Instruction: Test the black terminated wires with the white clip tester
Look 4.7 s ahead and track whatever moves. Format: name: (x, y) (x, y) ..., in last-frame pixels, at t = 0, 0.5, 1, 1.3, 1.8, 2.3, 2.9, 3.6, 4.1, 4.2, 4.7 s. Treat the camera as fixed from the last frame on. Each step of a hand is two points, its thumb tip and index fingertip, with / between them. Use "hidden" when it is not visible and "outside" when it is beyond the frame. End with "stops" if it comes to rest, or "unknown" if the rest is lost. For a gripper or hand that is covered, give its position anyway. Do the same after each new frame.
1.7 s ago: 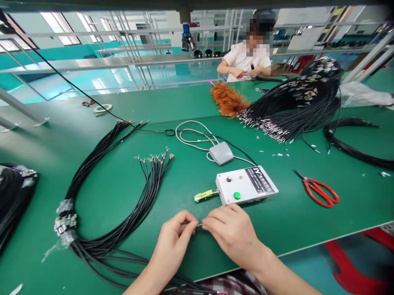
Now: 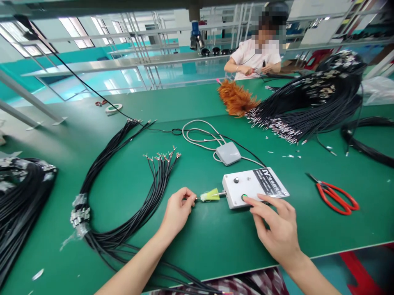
black terminated wire: (143, 249) (135, 188) hidden hidden hidden hidden hidden hidden hidden hidden hidden
black terminated wire: hidden hidden (150, 252) (153, 253) (160, 246) (161, 248) (159, 251) (156, 252) (151, 251) (148, 250) (137, 247)
left hand: (198, 194)/(194, 200) (114, 152)/(112, 159) (198, 274)/(205, 279) (202, 262)/(205, 273) (219, 241)/(222, 253) (218, 237)/(220, 249) (218, 231)/(216, 241) (210, 226)/(212, 237) (205, 223)/(206, 235) (201, 223)/(207, 236) (196, 197)/(195, 205)
right hand: (255, 207)/(249, 212) (250, 234)/(241, 233) (243, 235)/(235, 232) (241, 237)/(233, 235) (233, 232)/(228, 235) (228, 229)/(226, 231) (222, 228)/(219, 233) (217, 227)/(216, 234) (210, 225)/(212, 234) (208, 224)/(213, 231) (215, 194)/(215, 198)

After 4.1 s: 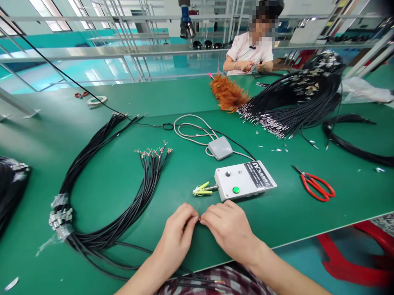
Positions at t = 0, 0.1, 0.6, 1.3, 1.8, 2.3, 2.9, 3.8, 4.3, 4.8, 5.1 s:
black terminated wire: (142, 248) (139, 248) (126, 245) (127, 246) (130, 244) (158, 233) hidden hidden hidden hidden hidden
black terminated wire: hidden hidden hidden hidden hidden hidden (130, 246) (143, 240) (142, 242) (142, 242) (139, 245)
left hand: (198, 217)/(199, 228) (194, 217)/(199, 230) (188, 192)/(188, 200) (191, 189)/(192, 197) (191, 191)/(191, 197) (173, 184)/(169, 189) (188, 262)/(192, 251) (204, 232)/(204, 241) (207, 226)/(203, 235) (204, 221)/(204, 224) (205, 223)/(209, 221)
right hand: (203, 219)/(205, 227) (201, 218)/(206, 224) (208, 188)/(208, 192) (204, 193)/(206, 188) (243, 203)/(237, 203) (241, 221)/(232, 219) (235, 229)/(227, 229) (212, 224)/(211, 227) (213, 220)/(210, 226) (206, 218)/(204, 226) (203, 219)/(203, 229)

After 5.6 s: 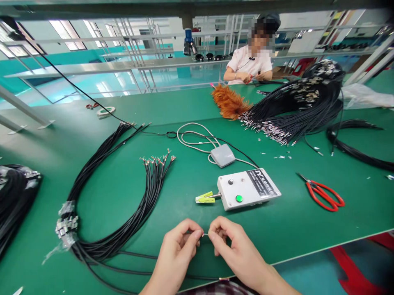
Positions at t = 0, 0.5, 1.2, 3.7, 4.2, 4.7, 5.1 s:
black terminated wire: (142, 255) (138, 255) (123, 253) hidden hidden hidden hidden
left hand: (206, 228)/(201, 239) (204, 224)/(198, 237) (195, 197)/(191, 204) unknown
right hand: (211, 231)/(213, 242) (205, 229)/(214, 232) (210, 195)/(211, 200) (243, 227)/(235, 225) (242, 227)/(236, 226) (238, 231)/(233, 229) (225, 224)/(219, 231)

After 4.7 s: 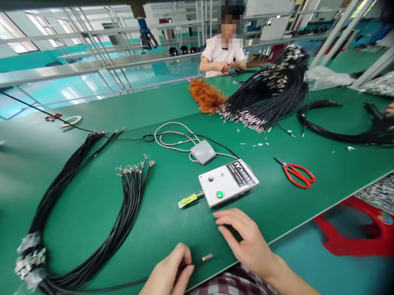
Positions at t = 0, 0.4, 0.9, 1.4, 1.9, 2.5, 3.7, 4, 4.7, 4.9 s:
black terminated wire: (132, 283) (123, 284) (122, 283) (124, 284) (117, 289) (117, 291) outside (184, 233) outside outside
left hand: (190, 263)/(192, 273) (195, 243)/(199, 257) (193, 239)/(197, 253) (199, 242)/(200, 237) (185, 231)/(185, 243) (188, 231)/(189, 233) (187, 235)/(188, 240) (181, 230)/(184, 237) (170, 213)/(171, 220) (171, 209)/(171, 215)
right hand: (221, 228)/(216, 227) (203, 226)/(200, 234) (199, 231)/(199, 235) (188, 240)/(197, 246) (188, 238)/(194, 246) (187, 237)/(194, 245) (191, 237)/(193, 246) (197, 230)/(195, 229) (193, 199)/(194, 204) (192, 201)/(191, 200)

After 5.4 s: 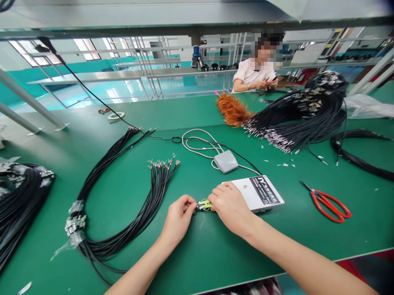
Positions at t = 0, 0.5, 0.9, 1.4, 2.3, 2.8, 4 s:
black terminated wire: hidden hidden hidden hidden hidden (182, 266) (144, 266)
left hand: (198, 204)/(197, 208) (198, 202)/(197, 208) (198, 202)/(198, 208) (198, 203)/(198, 209) (150, 187)/(146, 192) (150, 275)/(148, 287) (215, 236)/(216, 247)
right hand: (214, 200)/(213, 205) (213, 203)/(212, 204) (213, 202)/(212, 205) (259, 218)/(251, 214) (245, 241)/(235, 238) (241, 243)/(232, 241) (224, 232)/(221, 239)

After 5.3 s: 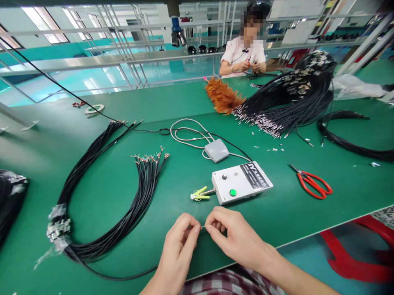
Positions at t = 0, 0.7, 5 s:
black terminated wire: (132, 277) (97, 286) hidden
left hand: (202, 225)/(199, 238) (187, 208)/(186, 217) (74, 154)/(75, 154)
right hand: (210, 226)/(209, 235) (203, 200)/(201, 195) unknown

